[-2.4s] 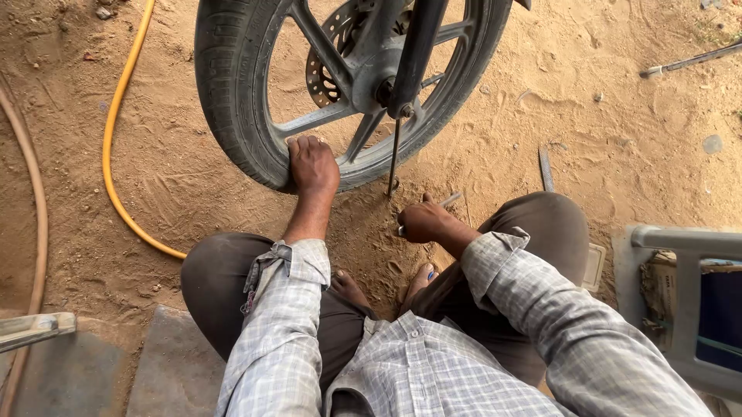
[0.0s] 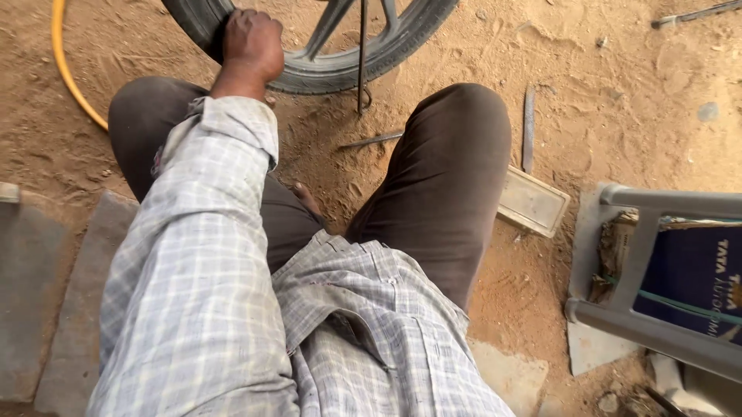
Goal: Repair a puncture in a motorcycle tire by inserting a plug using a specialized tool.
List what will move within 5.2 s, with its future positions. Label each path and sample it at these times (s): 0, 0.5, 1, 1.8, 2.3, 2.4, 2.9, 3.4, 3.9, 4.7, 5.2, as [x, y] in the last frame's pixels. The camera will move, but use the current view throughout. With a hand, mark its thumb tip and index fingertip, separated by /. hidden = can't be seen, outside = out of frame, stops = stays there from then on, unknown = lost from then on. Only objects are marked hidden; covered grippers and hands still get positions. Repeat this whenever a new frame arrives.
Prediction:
motorcycle front wheel with tire: [319, 41] [311, 62] [284, 53] [270, 10] stops

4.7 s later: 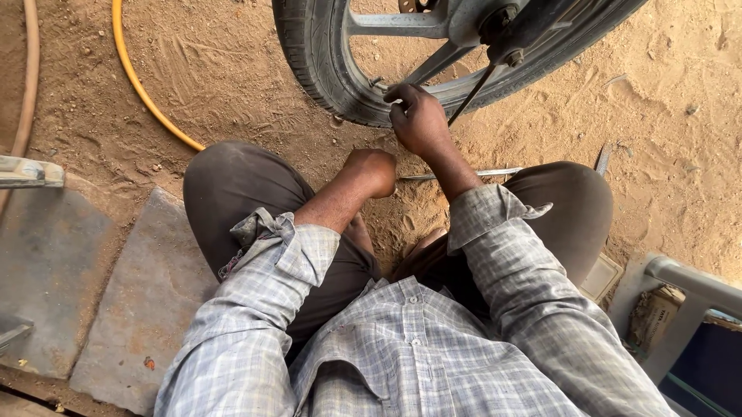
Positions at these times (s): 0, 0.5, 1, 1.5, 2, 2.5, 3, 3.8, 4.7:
small silver spanner: [392, 96] [394, 99] [388, 97] [394, 93] [408, 97] [397, 100] [394, 97] stops
right hand: [397, 107]/[390, 97] [395, 109]/[388, 97] [388, 115]/[380, 104] [399, 101]/[394, 71] [414, 104]/[409, 78] [397, 110]/[398, 61] [399, 111]/[399, 57] [398, 110]/[395, 56] [402, 99]/[398, 71]

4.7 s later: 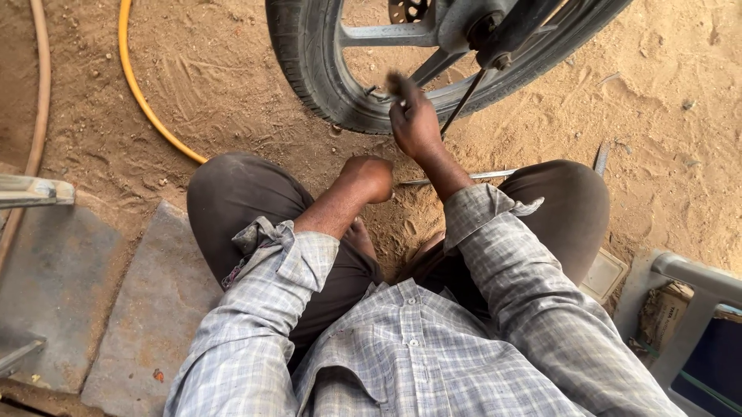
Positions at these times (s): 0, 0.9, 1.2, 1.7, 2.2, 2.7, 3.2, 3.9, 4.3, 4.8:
motorcycle front wheel with tire: [441, 45] [441, 36] [435, 27] [443, 22] [432, 23] [437, 25] [442, 25] [447, 24] [429, 23] [433, 25]
left hand: [382, 192]/[380, 179] [371, 145]/[364, 131] [362, 79]/[358, 26] [368, 96]/[336, 35] [392, 157]/[375, 112] [358, 107]/[334, 56] [393, 161]/[375, 148] [359, 47]/outside [363, 61]/outside [388, 151]/[369, 105]
right hand: [397, 104]/[392, 76] [395, 154]/[392, 140] [405, 134]/[402, 110] [479, 107]/[488, 98] [452, 106]/[457, 102] [454, 106]/[459, 102] [445, 114]/[452, 108] [450, 119]/[457, 112] stops

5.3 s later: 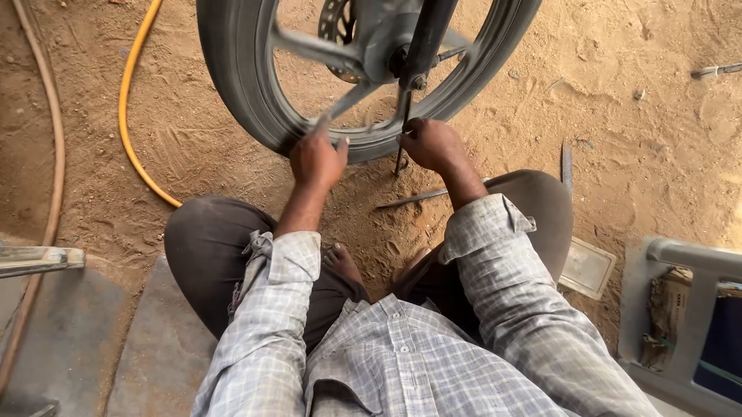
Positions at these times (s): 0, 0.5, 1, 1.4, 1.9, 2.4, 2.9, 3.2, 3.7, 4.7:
motorcycle front wheel with tire: [369, 60] [372, 62] [374, 64] [372, 60] [386, 58] [381, 57] [387, 56] [377, 62] [395, 87] [430, 111]
left hand: [347, 141]/[326, 115] [329, 116]/[308, 96] [269, 90]/[231, 84] [267, 90]/[215, 80] [287, 114]/[252, 115] [304, 126]/[221, 128] [246, 83]/[236, 66] [279, 123]/[244, 105] [389, 195]/[334, 162] [360, 173]/[391, 159]
right hand: [399, 139]/[407, 132] [394, 142]/[404, 133] [394, 144]/[404, 135] [395, 144]/[404, 134] [393, 147]/[401, 139] [396, 151]/[404, 143] [396, 153]/[403, 145] [395, 153]/[404, 145] [401, 144]/[405, 139] [392, 174]/[390, 150]

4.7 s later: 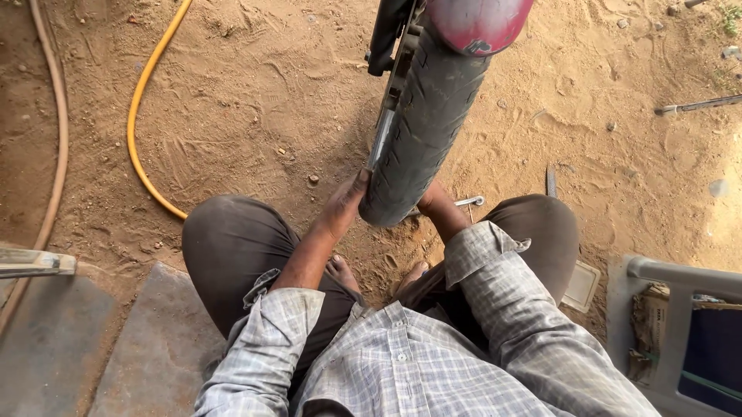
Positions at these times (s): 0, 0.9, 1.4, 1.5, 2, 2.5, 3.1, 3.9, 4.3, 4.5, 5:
left hand: [360, 176]/[387, 168] [375, 161]/[406, 162] [378, 94]/[413, 106] [375, 99]/[401, 103] [368, 139]/[370, 149] [375, 147]/[381, 153] [373, 138]/[404, 148] [376, 106]/[393, 115] [370, 107]/[393, 122] [371, 124]/[386, 137] [372, 143]/[379, 150]
right hand: [387, 184]/[384, 162] [393, 171]/[389, 155] [416, 201]/[411, 186] [420, 207]/[414, 193] [396, 156]/[390, 144] [409, 158]/[401, 145] [439, 126]/[418, 125] [400, 147]/[391, 143] [399, 149]/[392, 142] [401, 150]/[392, 141] [414, 136]/[399, 133]

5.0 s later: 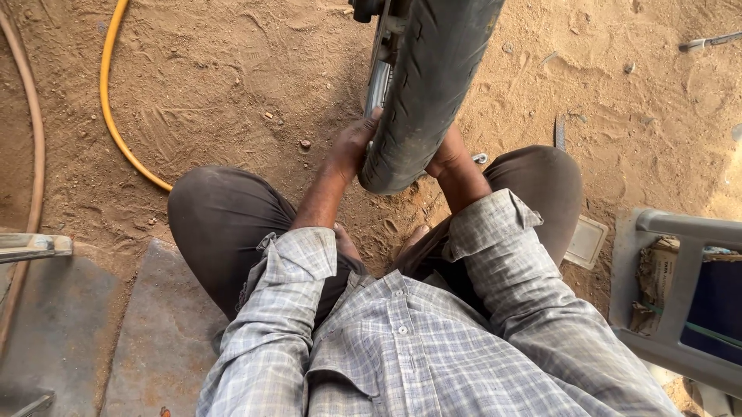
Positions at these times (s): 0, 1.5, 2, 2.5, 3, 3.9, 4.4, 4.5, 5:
left hand: [372, 111]/[380, 117] [375, 78]/[404, 93] [366, 109]/[365, 127] [376, 116]/[381, 141] [371, 114]/[389, 136] [362, 85]/[371, 101] [369, 97]/[387, 124] [356, 98]/[363, 108] [371, 120]/[368, 126]
right hand: [417, 101]/[400, 98] [393, 115]/[386, 105] [400, 121]/[395, 113] [409, 129]/[401, 116] [398, 126]/[399, 106] [423, 120]/[419, 105] [412, 107]/[402, 96] [407, 106]/[397, 96] [403, 127]/[390, 120]

